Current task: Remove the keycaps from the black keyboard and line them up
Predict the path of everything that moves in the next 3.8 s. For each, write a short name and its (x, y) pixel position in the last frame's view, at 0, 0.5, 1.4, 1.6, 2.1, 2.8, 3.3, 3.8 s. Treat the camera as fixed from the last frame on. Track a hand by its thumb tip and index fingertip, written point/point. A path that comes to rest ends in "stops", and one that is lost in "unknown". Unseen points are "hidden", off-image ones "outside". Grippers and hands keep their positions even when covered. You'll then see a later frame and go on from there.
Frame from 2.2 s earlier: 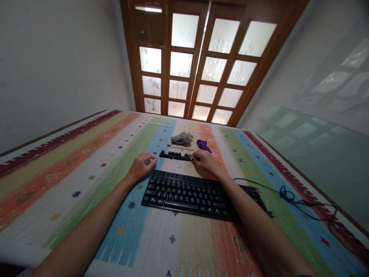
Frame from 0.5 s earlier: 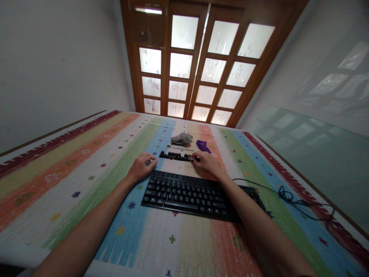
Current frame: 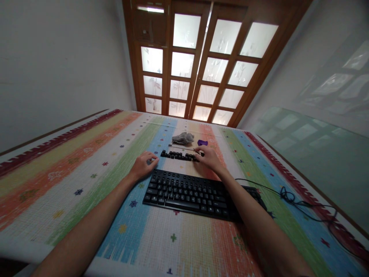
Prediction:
metal tweezers: (199, 152) (191, 156) stops
right hand: (197, 155)/(193, 153) (190, 160)/(187, 157) (189, 159)/(186, 158) (191, 160)/(188, 158) stops

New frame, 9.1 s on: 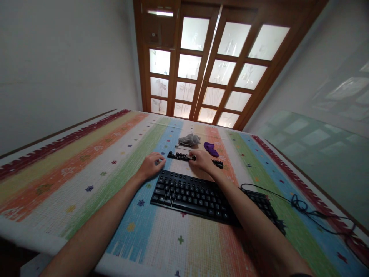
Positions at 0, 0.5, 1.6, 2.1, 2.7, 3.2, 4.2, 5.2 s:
metal tweezers: (192, 158) (192, 158) (189, 159) (189, 159) (189, 158) (189, 158) (222, 172) (271, 193)
left hand: (165, 160)/(165, 164) (165, 161)/(165, 164) (165, 161)/(165, 164) (165, 161)/(165, 164) (165, 161)/(165, 164) (165, 161)/(165, 164) (166, 160)/(166, 161) (171, 157)/(167, 149)
right hand: (192, 160)/(190, 158) (193, 160)/(190, 159) (187, 160)/(186, 161) (187, 161)/(185, 160) (187, 161)/(186, 161) (187, 160)/(186, 160) (216, 172)/(212, 171) (260, 188)/(256, 189)

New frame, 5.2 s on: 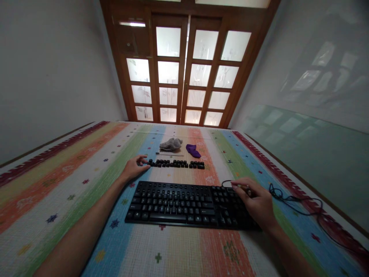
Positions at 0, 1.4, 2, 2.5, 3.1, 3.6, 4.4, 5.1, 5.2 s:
metal tweezers: (244, 188) (232, 193) (210, 188) (185, 185) (169, 183) (157, 180) (148, 183) (139, 179) (137, 179)
left hand: (150, 166)/(147, 158) (148, 165)/(146, 159) (145, 171)/(146, 169) (140, 190)/(141, 191) (140, 196)/(142, 194) (135, 197)/(141, 194) (137, 197)/(142, 192) (135, 197)/(137, 195) (135, 197)/(136, 196)
right hand: (234, 185)/(231, 186) (223, 193)/(221, 193) (206, 193)/(205, 201) (177, 191)/(178, 195) (151, 193)/(157, 191) (146, 188)/(146, 188) (141, 190)/(139, 190) (129, 185)/(135, 189) (128, 186)/(134, 189)

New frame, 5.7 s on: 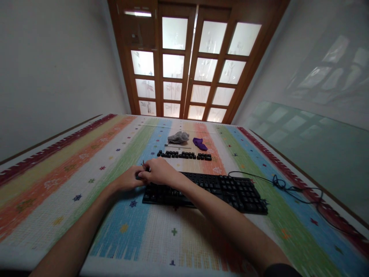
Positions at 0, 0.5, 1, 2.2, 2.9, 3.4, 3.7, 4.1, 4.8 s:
metal tweezers: (144, 167) (152, 165) (155, 160) (167, 152) (176, 148) (181, 146) (178, 152) (171, 159) (167, 165)
black keycap: hidden hidden hidden (150, 162) (155, 160) (158, 158) stops
left hand: (148, 182)/(143, 182) (153, 181)/(151, 181) (153, 183)/(153, 179) (150, 164)/(149, 161) (154, 161)/(154, 160) stops
right hand: (140, 175)/(146, 176) (145, 169)/(150, 173) (148, 161)/(152, 169) (159, 154)/(161, 159) (171, 149)/(172, 156) (175, 148)/(177, 154) (170, 155)/(172, 160) (162, 164)/(165, 167) (159, 171)/(162, 176)

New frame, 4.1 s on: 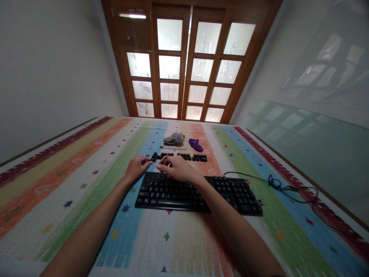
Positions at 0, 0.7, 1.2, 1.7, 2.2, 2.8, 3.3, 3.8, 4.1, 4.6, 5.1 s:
metal tweezers: (164, 162) (160, 168) (148, 172) (154, 164) (163, 155) (169, 150) (175, 144) (182, 139) (186, 135) (189, 133) (189, 133)
left hand: (152, 162)/(151, 162) (149, 162)/(149, 163) (151, 171)/(152, 172) (151, 171)/(150, 174) (153, 160)/(155, 167) (159, 171)/(159, 163) (157, 169)/(156, 163) (152, 165)/(152, 160) (157, 166)/(160, 163) stops
right hand: (154, 167)/(158, 170) (151, 174)/(156, 179) (141, 179)/(149, 181) (147, 168)/(150, 173) (156, 157)/(157, 165) (160, 149)/(160, 157) (167, 142)/(166, 150) (173, 138)/(172, 144) (178, 134)/(175, 140) stops

